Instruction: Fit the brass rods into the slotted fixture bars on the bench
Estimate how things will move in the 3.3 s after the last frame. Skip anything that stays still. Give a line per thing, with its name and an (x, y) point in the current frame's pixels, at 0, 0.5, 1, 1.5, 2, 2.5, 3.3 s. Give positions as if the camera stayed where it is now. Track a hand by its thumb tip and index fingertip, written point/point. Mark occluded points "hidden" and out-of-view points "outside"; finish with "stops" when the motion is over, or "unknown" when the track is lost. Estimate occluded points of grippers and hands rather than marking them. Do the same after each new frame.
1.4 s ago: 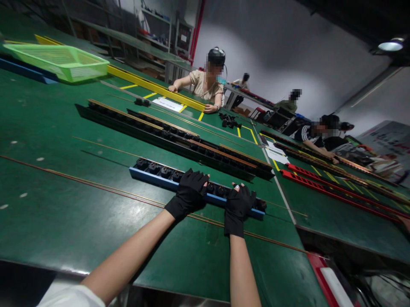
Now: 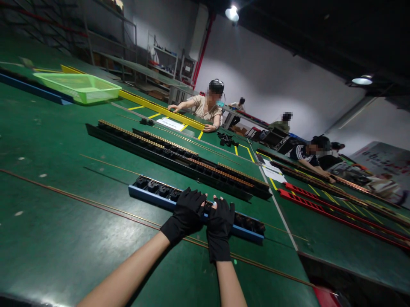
left hand: (203, 208)/(207, 199) (205, 207)/(208, 201) (200, 202)/(203, 193) (195, 197)/(197, 190) (186, 193)/(189, 184) (172, 184)/(174, 177) (150, 178)/(152, 173)

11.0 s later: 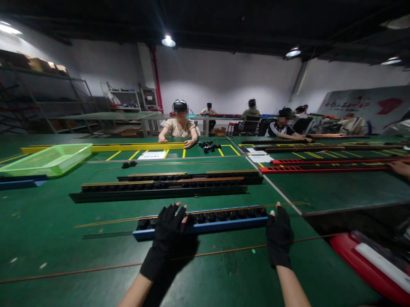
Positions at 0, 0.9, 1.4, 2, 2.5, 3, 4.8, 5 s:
thin brass rod: (205, 211) (201, 211) (197, 214) (198, 214) (200, 213) (196, 211) (199, 212) (199, 212)
left hand: (181, 218)/(183, 208) (210, 201)/(208, 203) stops
right hand: (272, 215)/(277, 205) (259, 214)/(255, 205) unknown

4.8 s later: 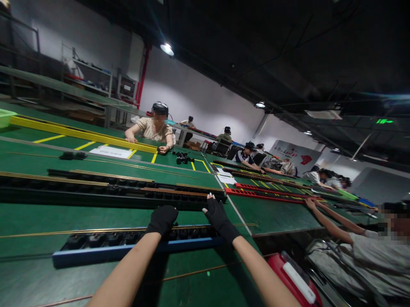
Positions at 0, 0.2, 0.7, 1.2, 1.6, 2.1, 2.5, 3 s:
right hand: (204, 212)/(205, 201) (202, 219)/(205, 206) (214, 211)/(214, 200) (215, 218)/(211, 209) (211, 220)/(212, 209) (209, 214)/(207, 204) (201, 222)/(203, 210) (194, 217)/(198, 205)

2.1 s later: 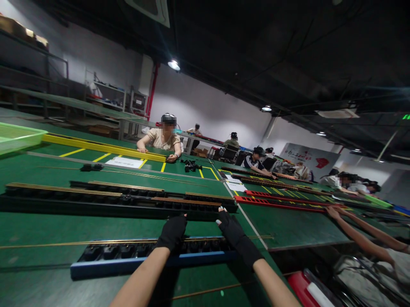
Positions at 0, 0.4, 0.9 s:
right hand: (219, 224)/(216, 213) (212, 233)/(213, 220) (204, 227)/(207, 214)

